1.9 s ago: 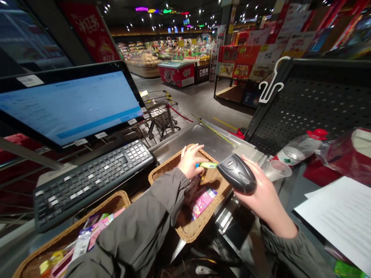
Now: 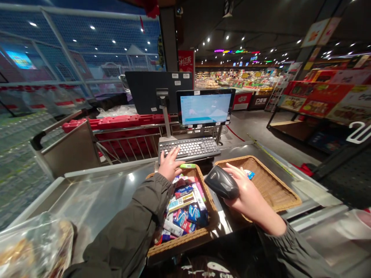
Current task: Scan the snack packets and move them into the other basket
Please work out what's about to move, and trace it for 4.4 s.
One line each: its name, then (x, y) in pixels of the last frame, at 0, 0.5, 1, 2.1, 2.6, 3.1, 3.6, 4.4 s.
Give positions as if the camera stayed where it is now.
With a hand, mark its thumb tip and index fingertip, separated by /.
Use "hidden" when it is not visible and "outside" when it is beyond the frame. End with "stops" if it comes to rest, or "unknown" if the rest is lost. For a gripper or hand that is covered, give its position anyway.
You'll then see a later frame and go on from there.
black barcode scanner: (221, 182) (226, 181) (263, 173) (294, 173) (294, 173) (276, 177) (243, 182) (228, 180)
lime green candy pack: (188, 166) (192, 176) hidden (196, 174) stops
pale pink and white candy packet: hidden hidden hidden hidden (233, 177) (231, 158) (205, 164) (189, 173)
left hand: (181, 168)/(185, 164) (191, 176)/(193, 177) (215, 176)/(216, 168) unknown
right hand: (228, 195)/(219, 178) (232, 192)/(223, 176) (265, 184)/(260, 168) (293, 183)/(292, 168) (292, 182)/(292, 168) (275, 182)/(268, 165) (245, 188)/(235, 172) (233, 190)/(220, 174)

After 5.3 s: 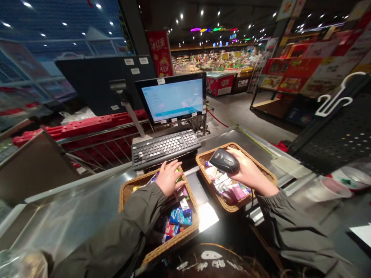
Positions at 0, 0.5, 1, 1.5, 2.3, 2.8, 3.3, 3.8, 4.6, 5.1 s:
black barcode scanner: (225, 161) (253, 157) (257, 155) (261, 154) (246, 155) (204, 173) (195, 178) (197, 178) (221, 165) (266, 160)
red and blue gum pack: hidden hidden hidden hidden (203, 141) (167, 152) (161, 157) (164, 178) (168, 193) (168, 193)
left hand: (185, 181)/(183, 177) (217, 170)/(214, 165) (230, 171)/(230, 163) (227, 169)/(230, 162) (197, 144)/(196, 144) (156, 161)/(155, 160) (146, 167)/(146, 166) (153, 184)/(154, 185) (158, 190)/(157, 183) (222, 180)/(222, 173)
right hand: (228, 171)/(220, 157) (254, 168)/(250, 151) (258, 164)/(255, 148) (261, 164)/(258, 148) (246, 164)/(242, 146) (212, 182)/(198, 173) (203, 188)/(190, 178) (206, 189)/(192, 177) (225, 175)/(217, 161) (263, 169)/(265, 153)

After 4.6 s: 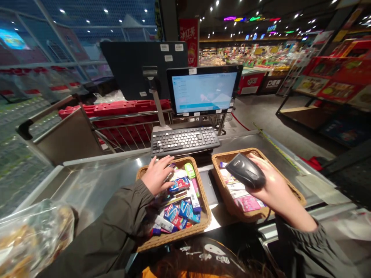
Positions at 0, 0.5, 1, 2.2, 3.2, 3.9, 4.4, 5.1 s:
black barcode scanner: (246, 171) (300, 176) (314, 177) (301, 173) (225, 189) (214, 195) (240, 184) (309, 186)
white and purple candy stick: hidden hidden hidden (261, 137) (173, 151) (169, 211) (160, 233) (160, 233)
left hand: (172, 181)/(172, 174) (237, 185)/(237, 177) (253, 183)/(254, 184) (233, 138)/(227, 145) (161, 151)/(161, 158) (159, 203)/(157, 209) (165, 200)/(165, 196) (247, 188)/(253, 186)
right hand: (248, 182)/(242, 165) (294, 185)/(301, 167) (308, 187)/(314, 168) (295, 184)/(301, 163) (229, 200)/(216, 185) (220, 207)/(210, 191) (243, 198)/(237, 179) (304, 195)/(306, 179)

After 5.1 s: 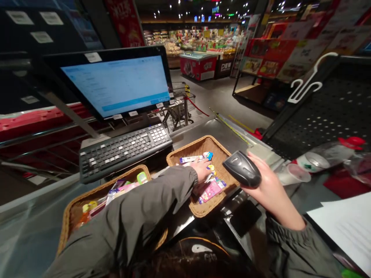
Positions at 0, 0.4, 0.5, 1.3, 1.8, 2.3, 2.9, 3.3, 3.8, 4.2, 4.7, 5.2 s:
black barcode scanner: (242, 169) (243, 164) (242, 164) (232, 167) (172, 191) (139, 212) (142, 194) (147, 191) (219, 157) (239, 160) (237, 158) (241, 158)
bright pink snack packet: (210, 191) (210, 191) (210, 191) (205, 151) (148, 157) (113, 173) (91, 208) (88, 229) stops
right hand: (239, 180)/(239, 163) (241, 175)/(240, 158) (241, 173)/(240, 157) (229, 177)/(230, 157) (178, 202)/(165, 184) (148, 223)/(132, 205) (151, 208)/(138, 192) (156, 204)/(144, 188) (219, 172)/(218, 152) (238, 172)/(238, 155) (237, 170)/(235, 153) (238, 170)/(240, 151)

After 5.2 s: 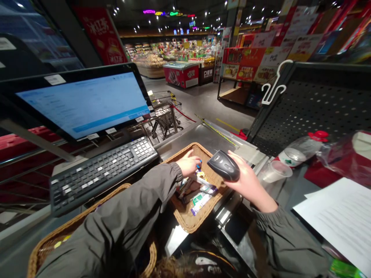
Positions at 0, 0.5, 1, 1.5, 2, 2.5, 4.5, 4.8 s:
black barcode scanner: (224, 165) (189, 182) (131, 224) (110, 240) (121, 234) (136, 225) (221, 165) (222, 165)
white and purple candy stick: hidden (150, 165) (89, 199) (71, 209) (81, 222) (75, 260) stops
right hand: (222, 177)/(222, 158) (193, 195)/(185, 173) (144, 234)/(126, 223) (125, 251)/(102, 240) (136, 246)/(112, 234) (148, 236)/(129, 221) (220, 176)/(218, 159) (222, 176)/(219, 159)

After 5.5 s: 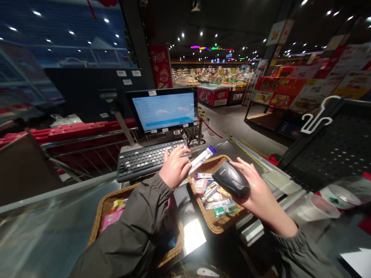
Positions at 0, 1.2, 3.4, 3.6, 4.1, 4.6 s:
black barcode scanner: (231, 179) (190, 197) (262, 177) (259, 177) (220, 181) (191, 192)
white and purple candy stick: (201, 158) (151, 199) hidden hidden (167, 226) (167, 226)
green and white gum pack: (225, 209) (225, 209) hidden (223, 181) (191, 161) (167, 162)
left hand: (190, 164)/(189, 169) (137, 206)/(137, 210) (229, 197)/(230, 186) (221, 182)/(223, 175) (179, 170)/(178, 160) (147, 177)/(145, 165)
right hand: (233, 190)/(227, 174) (197, 211)/(186, 197) (258, 187)/(260, 170) (256, 187)/(256, 168) (220, 191)/(215, 174) (195, 203)/(187, 187)

